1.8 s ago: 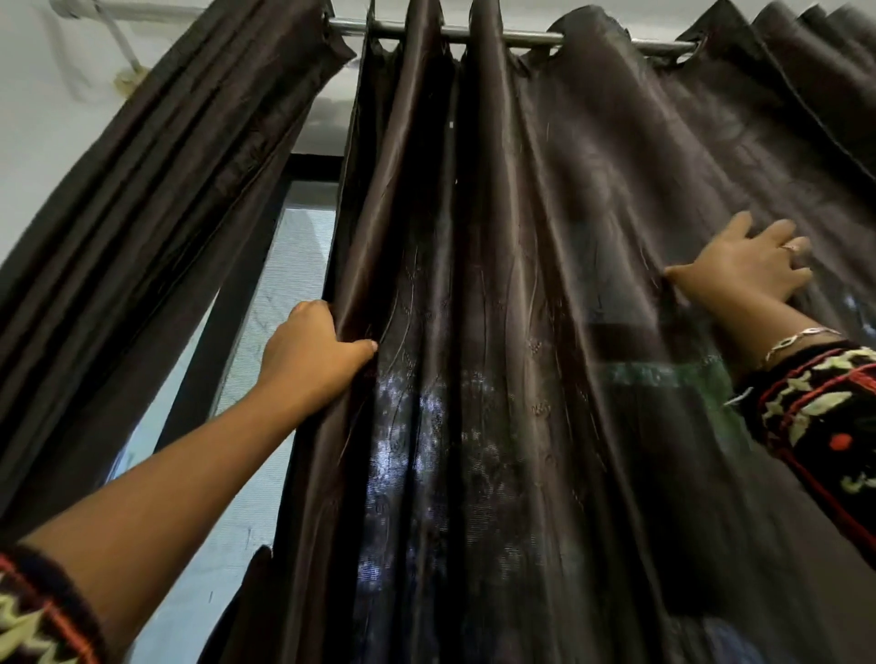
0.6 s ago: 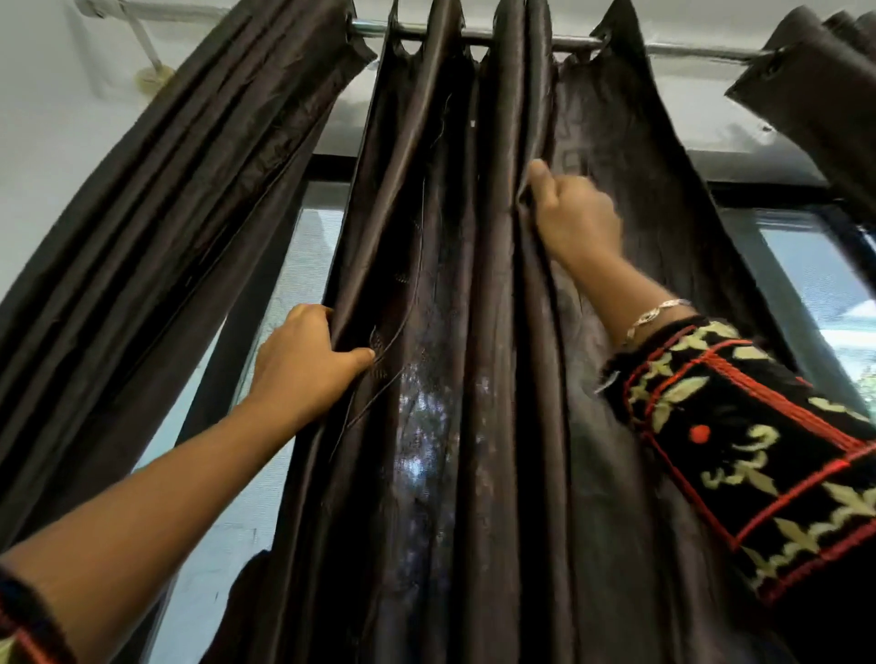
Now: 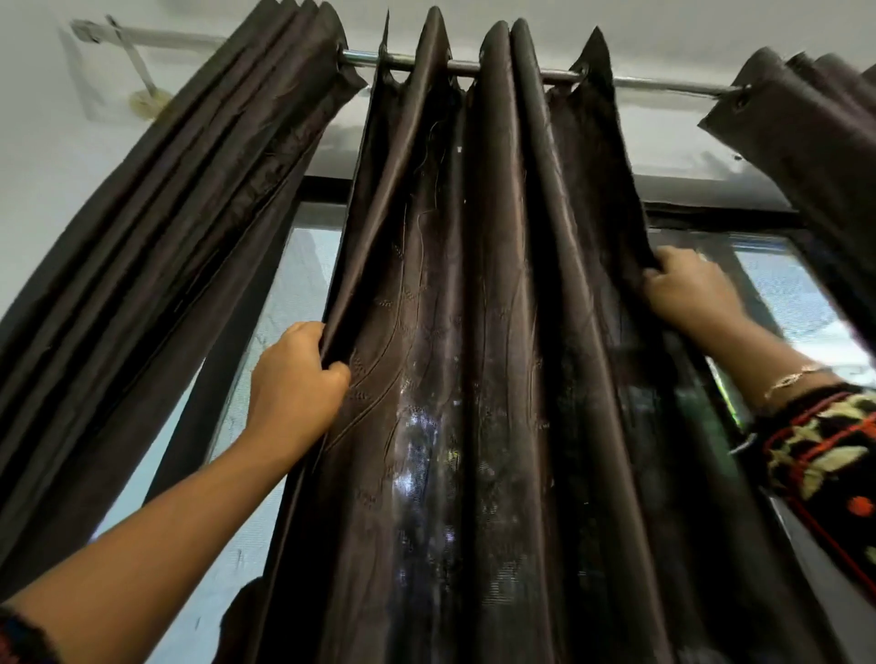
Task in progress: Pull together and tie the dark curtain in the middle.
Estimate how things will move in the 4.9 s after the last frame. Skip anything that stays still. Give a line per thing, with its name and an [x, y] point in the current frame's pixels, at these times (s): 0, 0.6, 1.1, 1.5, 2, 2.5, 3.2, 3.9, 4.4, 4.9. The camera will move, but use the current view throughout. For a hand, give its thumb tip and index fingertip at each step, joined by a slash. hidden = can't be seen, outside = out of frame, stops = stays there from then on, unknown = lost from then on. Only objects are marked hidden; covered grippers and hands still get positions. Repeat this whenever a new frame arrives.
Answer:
dark brown curtain panel: [493, 356] [412, 332] [592, 353] [722, 386] [688, 511] [702, 619] [596, 561] [623, 581] [667, 586] [688, 572]
dark fabric tieback with white ends: [239, 623] [239, 623] [239, 623] [239, 623] [239, 623] [239, 623] outside [366, 623] [378, 611] [383, 617]
left hand: [336, 355]/[335, 344] [345, 338]/[318, 258] [626, 326]/[607, 275] [728, 349]/[721, 301] [637, 415]/[618, 401] [532, 597]/[563, 573] outside [435, 578]/[487, 599] [532, 615]/[531, 593] [550, 608]/[551, 604]
right hand: [636, 275]/[632, 269] [457, 228]/[456, 234] [598, 279]/[595, 261] [717, 324]/[711, 311] [698, 399]/[692, 363] [671, 509]/[671, 454] outside/[563, 596] outside/[577, 597] outside/[577, 580] outside/[558, 625]

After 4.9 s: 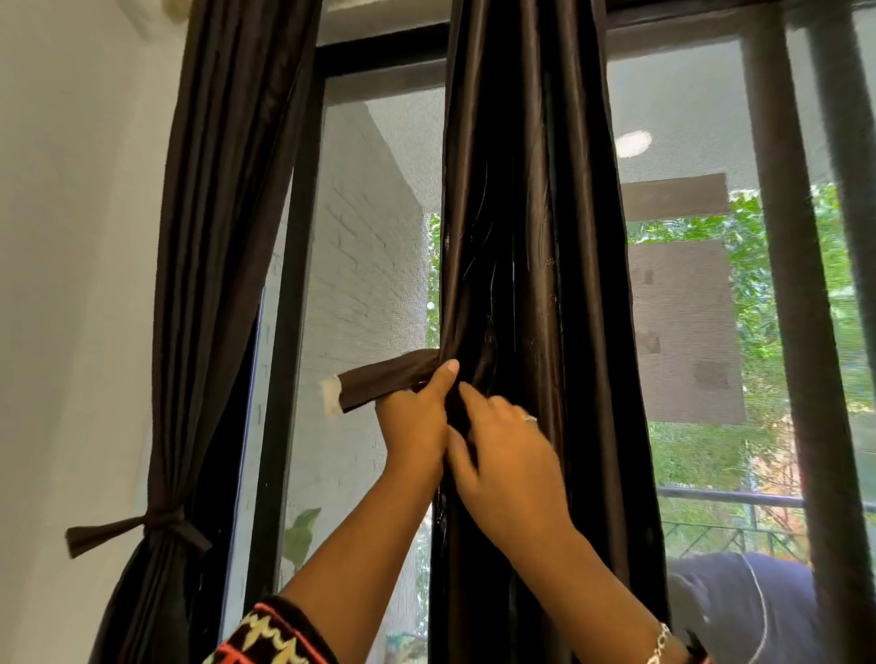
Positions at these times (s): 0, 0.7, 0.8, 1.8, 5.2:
dark brown curtain panel: [534, 342] [522, 365] [523, 370] [523, 388] [516, 373]
dark fabric tieback with white ends: [389, 378] [393, 385] [401, 388] [410, 386] [394, 369]
right hand: [445, 414]/[455, 369] [476, 416]/[481, 345] [471, 419]/[479, 343] [524, 414]/[542, 358] [581, 380]/[570, 391]

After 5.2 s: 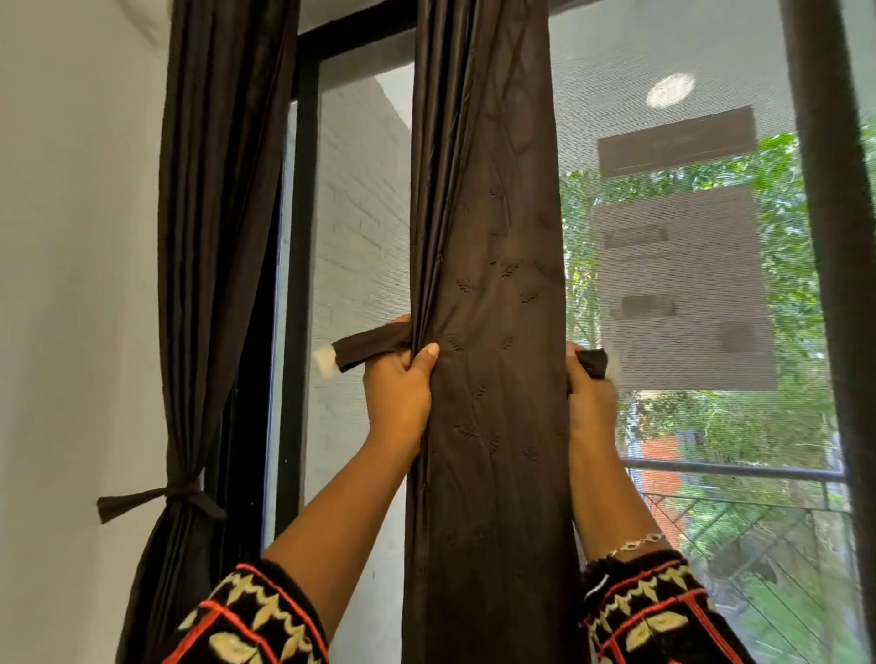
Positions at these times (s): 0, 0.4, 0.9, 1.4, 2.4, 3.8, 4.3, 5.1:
dark brown curtain panel: [490, 342] [501, 363] [493, 345] [490, 389] [474, 383] [452, 387] [444, 396] [471, 391]
dark fabric tieback with white ends: [372, 345] [492, 325] [490, 362] [482, 350] [477, 341] [446, 338] [453, 351] [466, 355]
left hand: [433, 345]/[425, 323] [452, 352]/[451, 297] [449, 358]/[472, 321] [442, 331]/[463, 298] [465, 329]/[479, 334] [439, 329]/[439, 307] [434, 332]/[442, 333] [429, 347]/[434, 339]
right hand: [563, 347]/[551, 359] [583, 317]/[581, 332] [500, 328]/[504, 307] [487, 357]/[481, 326] [489, 367]/[485, 352] [478, 352]/[446, 315] [459, 403]/[441, 399] [495, 378]/[501, 381]

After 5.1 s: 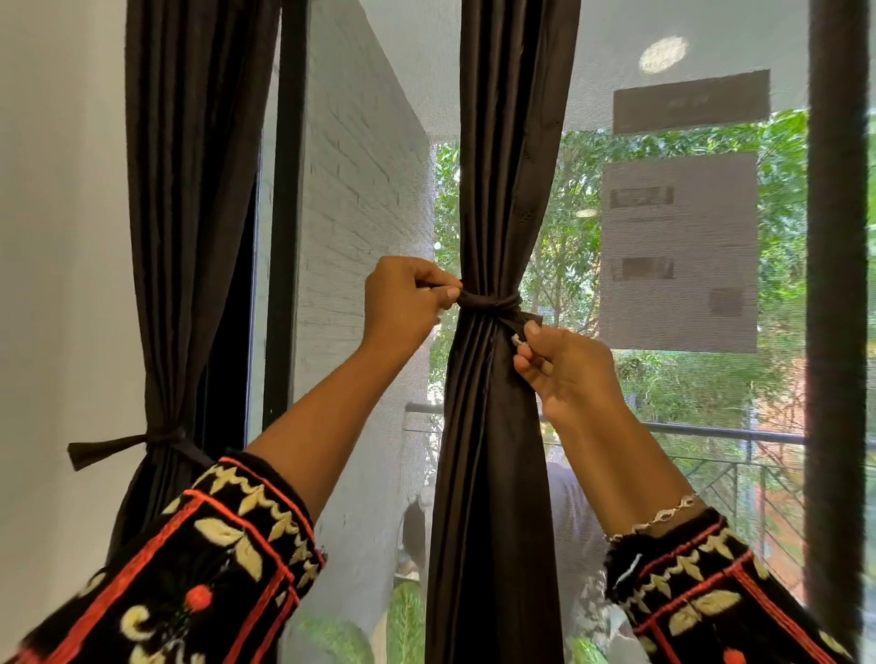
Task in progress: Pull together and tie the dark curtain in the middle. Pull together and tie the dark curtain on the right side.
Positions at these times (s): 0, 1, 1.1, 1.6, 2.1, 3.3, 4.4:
dark brown curtain panel: [486, 342] [516, 363] [519, 376] [502, 501] outside stops
dark fabric tieback with white ends: [489, 304] [511, 302] [511, 302] [511, 302] hidden hidden hidden
left hand: [455, 292]/[460, 285] [487, 463]/[465, 417] [491, 498]/[460, 433] outside/[491, 653] outside outside outside
right hand: [522, 327]/[532, 329] [504, 456]/[531, 415] [501, 491]/[540, 440] outside/[582, 653] outside outside outside

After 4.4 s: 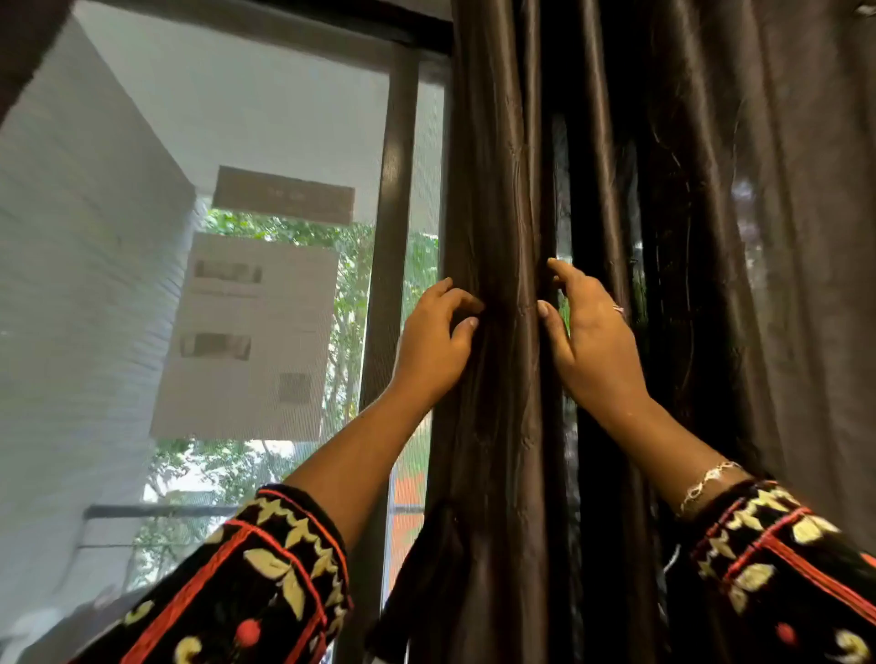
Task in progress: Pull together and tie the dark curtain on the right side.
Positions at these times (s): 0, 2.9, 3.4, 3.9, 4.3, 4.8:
dark brown curtain panel: [602, 342] hidden hidden [371, 213] [339, 222] [330, 200]

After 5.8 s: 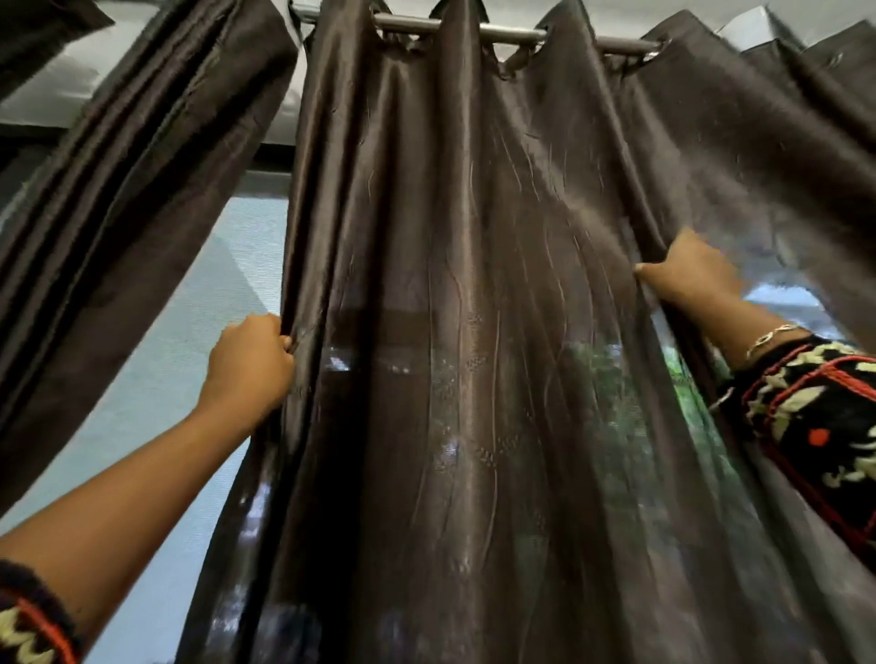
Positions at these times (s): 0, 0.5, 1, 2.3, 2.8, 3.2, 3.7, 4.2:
dark brown curtain panel: [493, 356] [446, 337] [460, 354] [413, 323] [499, 322] [584, 306] [554, 379] [614, 490]
left hand: [273, 336]/[278, 357] [275, 346]/[279, 363] [283, 336]/[286, 356] [275, 336]/[282, 345] [432, 314]/[443, 314] [552, 296]/[574, 304] [470, 355]/[443, 281] [721, 554]/[632, 453]
right hand: [640, 267]/[672, 250] [453, 243]/[448, 236] [513, 221]/[526, 240] [457, 231]/[458, 238] [552, 262]/[550, 245] [598, 276]/[616, 259] [618, 346]/[627, 319] [706, 490]/[720, 467]

